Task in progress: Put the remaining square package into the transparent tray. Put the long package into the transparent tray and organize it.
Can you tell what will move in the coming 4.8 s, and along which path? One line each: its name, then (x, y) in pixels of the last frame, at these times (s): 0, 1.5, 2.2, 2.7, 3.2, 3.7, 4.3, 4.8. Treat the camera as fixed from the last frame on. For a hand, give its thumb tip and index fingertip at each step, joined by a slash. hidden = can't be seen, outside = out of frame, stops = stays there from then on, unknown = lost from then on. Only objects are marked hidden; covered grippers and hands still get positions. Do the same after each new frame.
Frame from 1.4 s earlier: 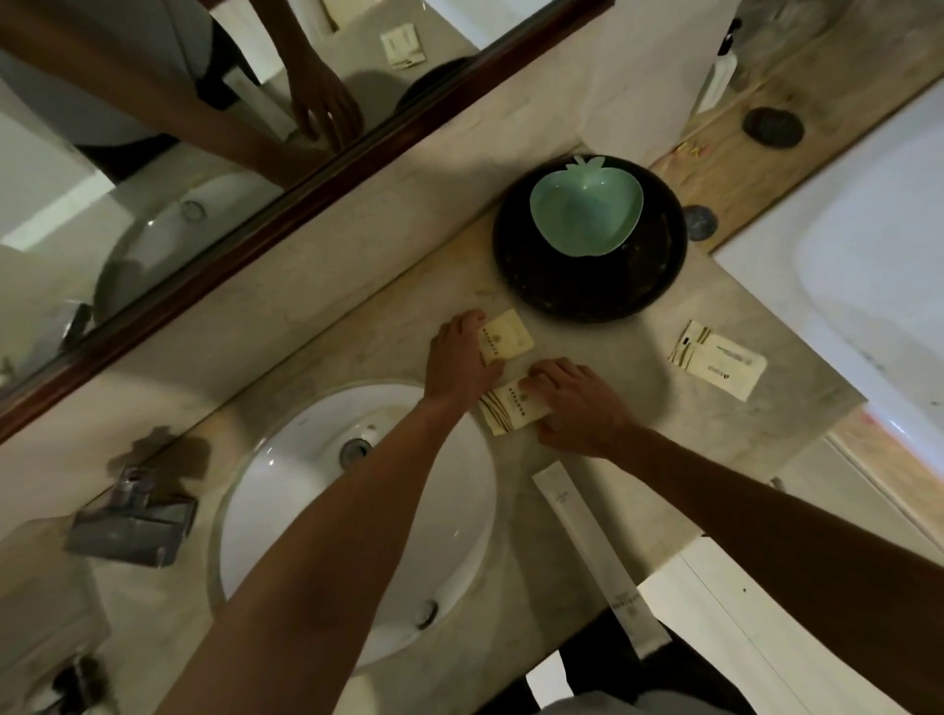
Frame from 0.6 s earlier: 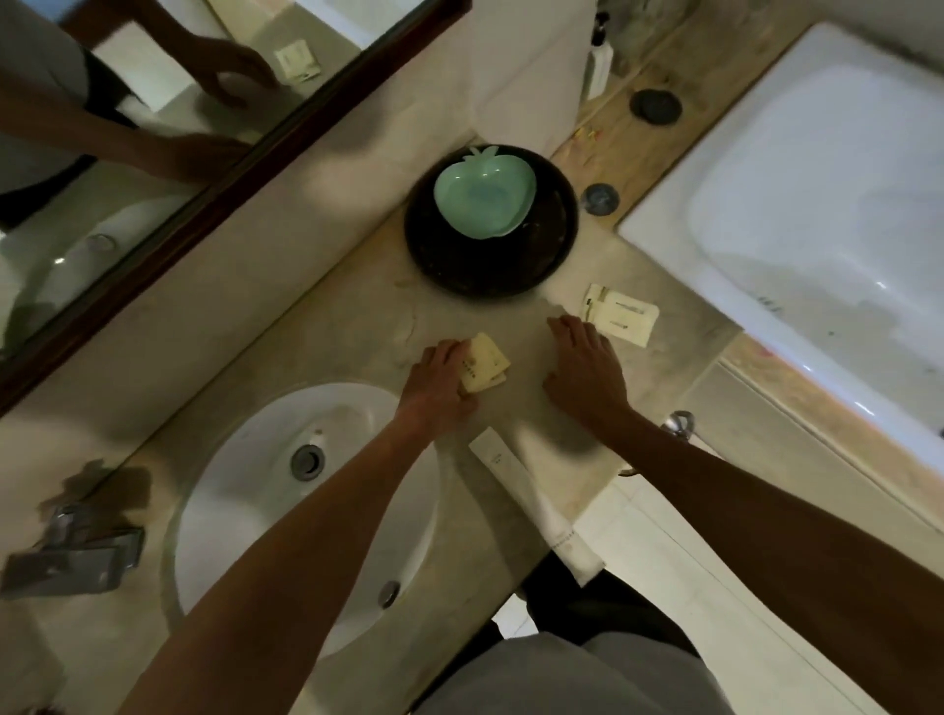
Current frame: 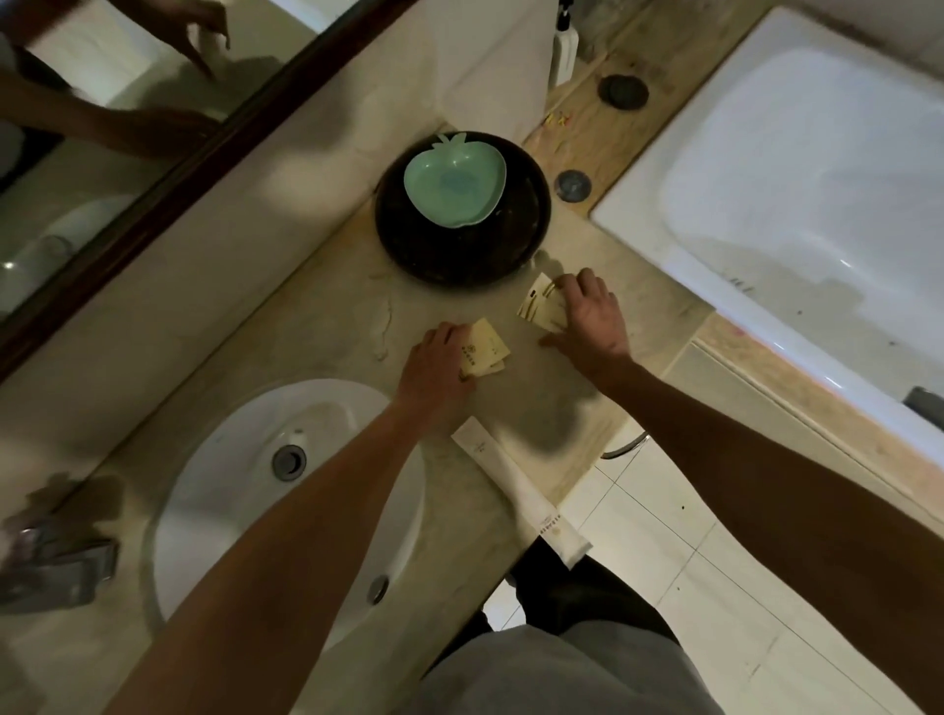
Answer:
stack of yellow square packets: (482, 348) (343, 478) outside outside outside outside outside outside
yellow striped square packet: (547, 304) (389, 449) outside outside outside outside outside hidden
left hand: (473, 378)/(465, 327) (357, 506)/(333, 449) outside outside outside outside outside outside
right hand: (543, 347)/(559, 287) (401, 480)/(397, 420) outside outside outside outside outside outside

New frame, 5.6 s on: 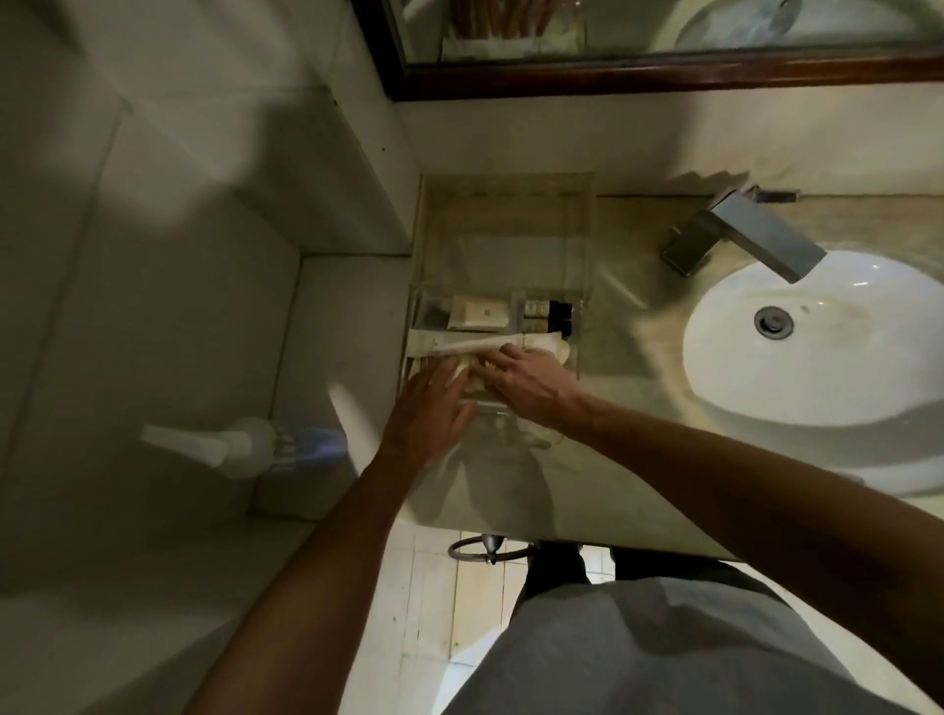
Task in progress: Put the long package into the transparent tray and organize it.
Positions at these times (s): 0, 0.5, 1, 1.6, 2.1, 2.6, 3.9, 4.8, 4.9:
long white package: hidden hidden hidden hidden hidden hidden outside (536, 376) (512, 371)
left hand: (471, 402)/(464, 369) (479, 409)/(462, 363) (481, 394)/(464, 335) (488, 347)/(479, 319) (492, 355)/(478, 313) (530, 368)/(519, 308) outside (517, 394)/(515, 365) (494, 387)/(492, 361)
right hand: (493, 390)/(470, 359) (486, 416)/(485, 372) (515, 379)/(520, 329) (515, 339)/(520, 295) (492, 354)/(498, 316) (560, 344)/(568, 296) outside (559, 376)/(555, 361) (529, 372)/(527, 358)

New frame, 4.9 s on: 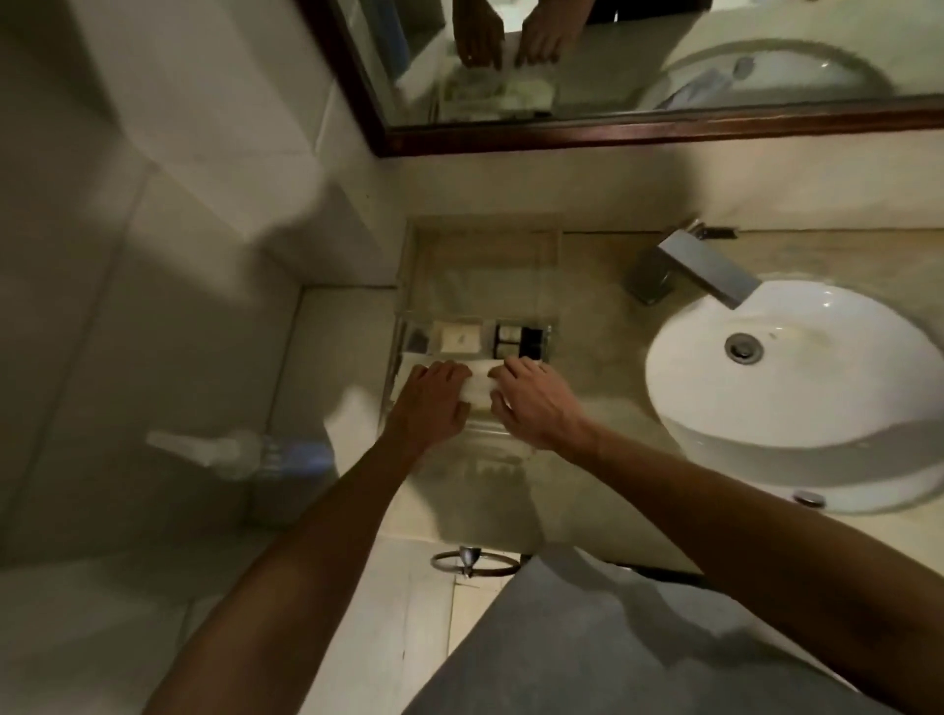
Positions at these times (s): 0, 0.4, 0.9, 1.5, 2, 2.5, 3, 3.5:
long white package: (479, 389) (460, 388) stops
transparent tray: (469, 376) (469, 376) (469, 376) (471, 376) (471, 367) (476, 321) (479, 299) (481, 270)
left hand: (462, 404)/(463, 381) (447, 420)/(432, 359) (466, 436)/(438, 361) (431, 430)/(391, 349) (431, 419)/(392, 342) (443, 374)/(394, 324) (438, 351)/(430, 314) (441, 318)/(441, 281)
right hand: (492, 390)/(493, 378) (481, 391)/(487, 343) (469, 426)/(497, 373) (502, 438)/(555, 354) (505, 431)/(550, 356) (514, 380)/(551, 322) (521, 354)/(532, 305) (522, 327)/(537, 266)

